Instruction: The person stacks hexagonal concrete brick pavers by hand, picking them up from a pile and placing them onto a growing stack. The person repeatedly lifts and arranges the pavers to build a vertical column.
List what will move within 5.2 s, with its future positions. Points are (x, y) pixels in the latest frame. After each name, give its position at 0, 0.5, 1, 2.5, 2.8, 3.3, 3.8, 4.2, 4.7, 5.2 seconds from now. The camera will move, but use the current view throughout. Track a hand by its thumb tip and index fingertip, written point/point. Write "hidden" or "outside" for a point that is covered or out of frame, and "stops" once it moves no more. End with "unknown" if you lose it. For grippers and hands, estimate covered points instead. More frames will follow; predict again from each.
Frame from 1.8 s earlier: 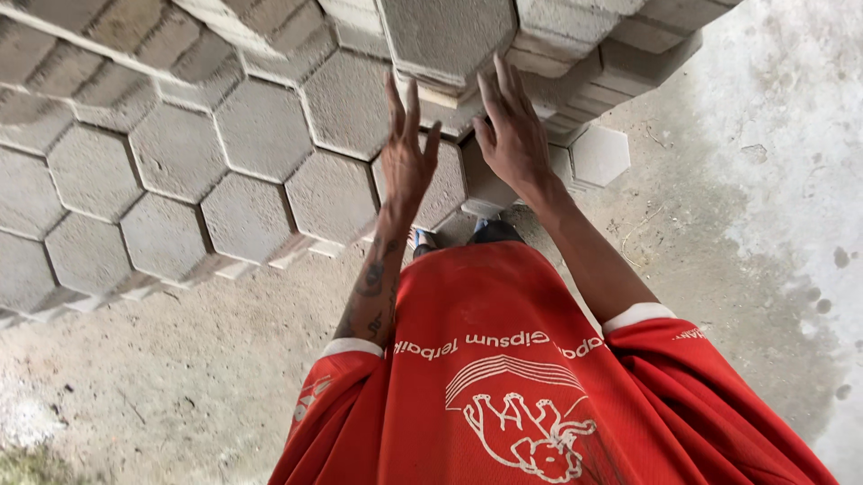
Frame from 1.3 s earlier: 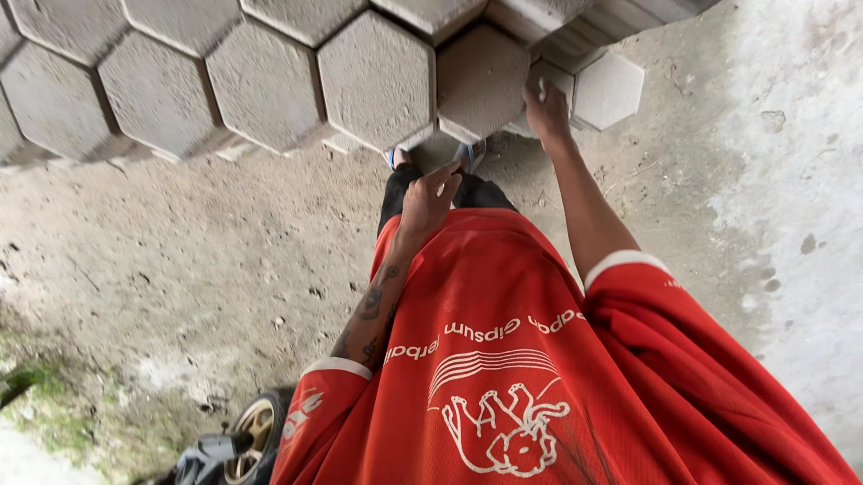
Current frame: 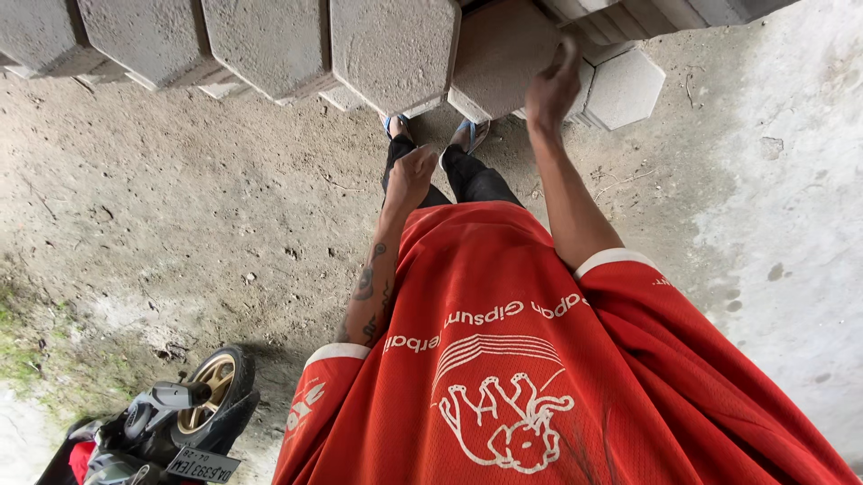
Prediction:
gray hexagonal concrete paver: (504, 57) (502, 78) (505, 96) hidden hidden hidden hidden hidden hidden hidden
left hand: (435, 156)/(434, 146) (465, 115)/(448, 98) (474, 114)/(450, 103) outside outside outside outside (492, 128)/(496, 98) (470, 151)/(472, 142) (470, 97)/(453, 94)
right hand: (555, 71)/(569, 34) (532, 121)/(525, 135) (534, 89)/(557, 73) outside outside outside outside (554, 123)/(557, 97) (540, 59)/(555, 57) (514, 91)/(527, 108)

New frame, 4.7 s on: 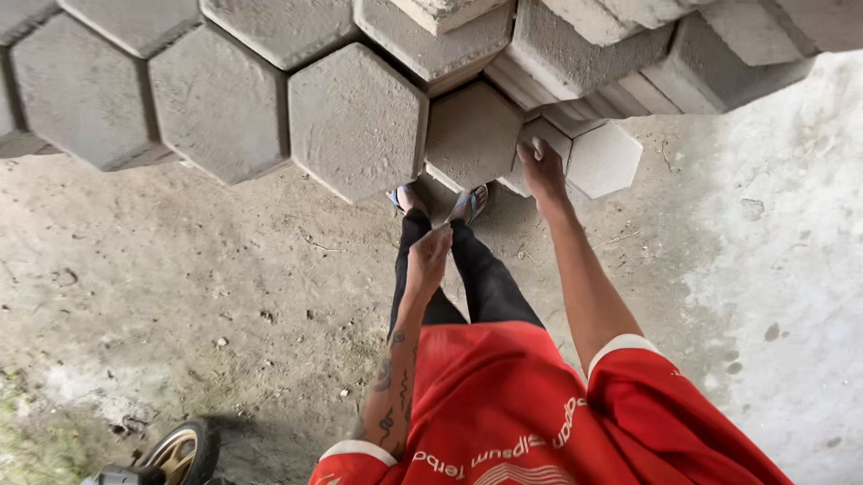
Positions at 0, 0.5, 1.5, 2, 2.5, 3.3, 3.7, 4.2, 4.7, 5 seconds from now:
gray hexagonal concrete paver: (472, 133) (471, 147) (496, 246) (467, 196) hidden hidden hidden outside hidden hidden
left hand: (447, 233)/(449, 222) (447, 176)/(430, 170) (448, 266)/(437, 254) (289, 155)/(287, 73) unknown
right hand: (518, 142)/(533, 138) (492, 174)/(506, 188) (521, 236)/(552, 219) (587, 282)/(698, 151) unknown

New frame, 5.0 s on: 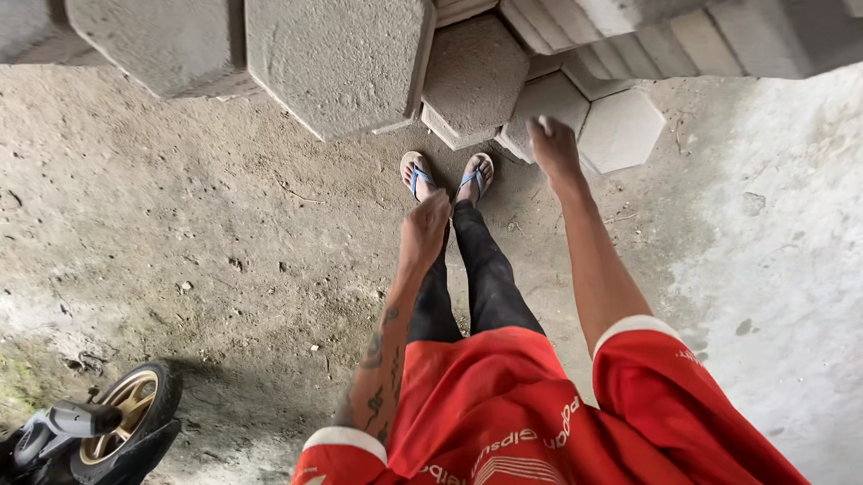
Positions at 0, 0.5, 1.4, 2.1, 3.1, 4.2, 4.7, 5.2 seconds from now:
gray hexagonal concrete paver: (473, 74) (469, 101) (469, 137) (555, 265) hidden hidden hidden hidden
left hand: (448, 200)/(445, 190) (443, 149)/(433, 127) (428, 164)/(422, 145) (410, 326)/(383, 247) unknown
right hand: (527, 122)/(534, 128) (473, 146)/(481, 144) (510, 130)/(516, 123) (769, 410)/(741, 240) unknown

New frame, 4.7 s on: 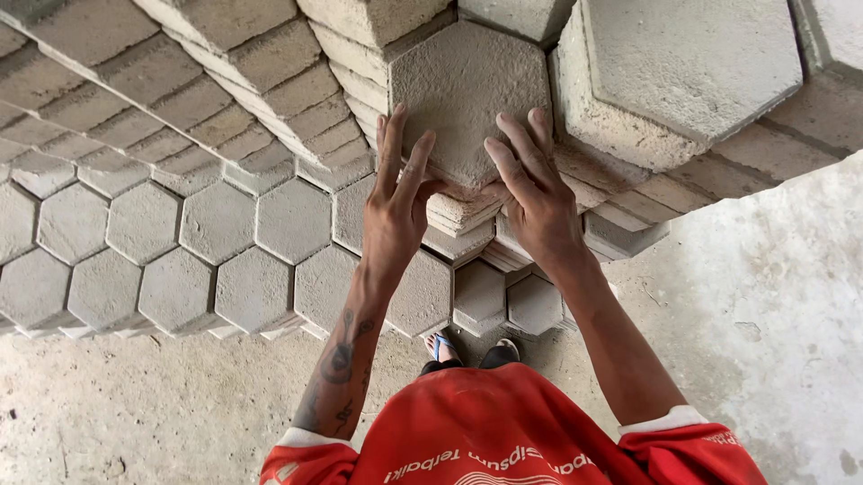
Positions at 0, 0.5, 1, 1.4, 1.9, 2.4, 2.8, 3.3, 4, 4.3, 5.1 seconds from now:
gray hexagonal concrete paver: (479, 290) (479, 290) (479, 290) (479, 290) (479, 290) (479, 290) (471, 313) (487, 348) (489, 368) (484, 229) (440, 86)
left hand: (441, 178)/(431, 138) (448, 213)/(422, 181) (488, 363)/(483, 337) (512, 419)/(505, 402) (471, 365)/(470, 354) (452, 340)/(440, 333) (457, 337)/(450, 325) (476, 376)/(461, 361) (423, 358)/(397, 326) (410, 230)/(354, 180) (415, 145)/(357, 78)
right hand: (476, 185)/(482, 140) (487, 201)/(505, 167) (551, 359)/(539, 342) (547, 399)/(541, 383) (499, 302)/(505, 309) (485, 341)/(486, 335) (487, 298)/(496, 286) (509, 337)/(520, 342) (566, 378)/(568, 321) (587, 274)/(597, 212) (453, 173)/(516, 148)

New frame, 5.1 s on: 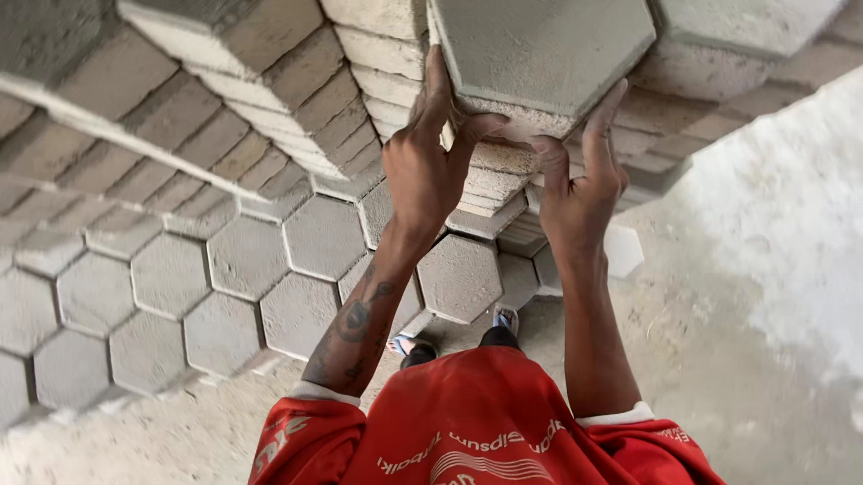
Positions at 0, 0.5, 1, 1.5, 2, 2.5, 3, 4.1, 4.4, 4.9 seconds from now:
left hand: (490, 116)/(429, 56) (414, 181)/(390, 148) (308, 275)/(293, 254) (253, 242)/(235, 222) (236, 232)/(236, 216) (235, 242)/(232, 225) (227, 247)/(199, 238) (237, 268)/(223, 245) (300, 290)/(285, 265) (396, 316)/(400, 302)
right hand: (542, 134)/(619, 90) (509, 183)/(544, 157) (329, 260)/(322, 244) (260, 230)/(262, 211) (254, 222)/(254, 204) (275, 218)/(269, 189) (249, 244)/(240, 222) (241, 255)/(243, 229) (321, 272)/(319, 248) (493, 252)/(505, 239)

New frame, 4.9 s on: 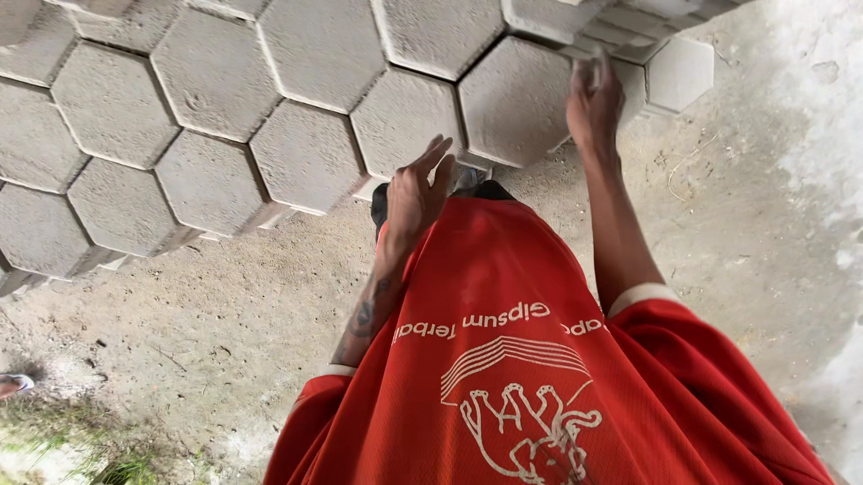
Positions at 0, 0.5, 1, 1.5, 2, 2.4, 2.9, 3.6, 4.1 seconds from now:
gray hexagonal concrete paver: (515, 101) (517, 106) (529, 148) (530, 152) (476, 60) outside outside outside outside
gray hexagonal concrete paver: hidden hidden (481, 132) (481, 132) (481, 132) (481, 132) (481, 132) (481, 132) (500, 106)
left hand: (451, 158)/(452, 139) (489, 188)/(493, 202) (504, 186)/(479, 166) (505, 196)/(478, 165) (430, 41)/(412, 19) outside outside (384, 31)/outside (497, 187)/(486, 200)
right hand: (580, 64)/(597, 44) (566, 72)/(558, 80) (580, 156)/(598, 140) (581, 135)/(598, 123) (520, 80)/(555, 55) outside outside (511, 3)/outside (541, 104)/(555, 92)

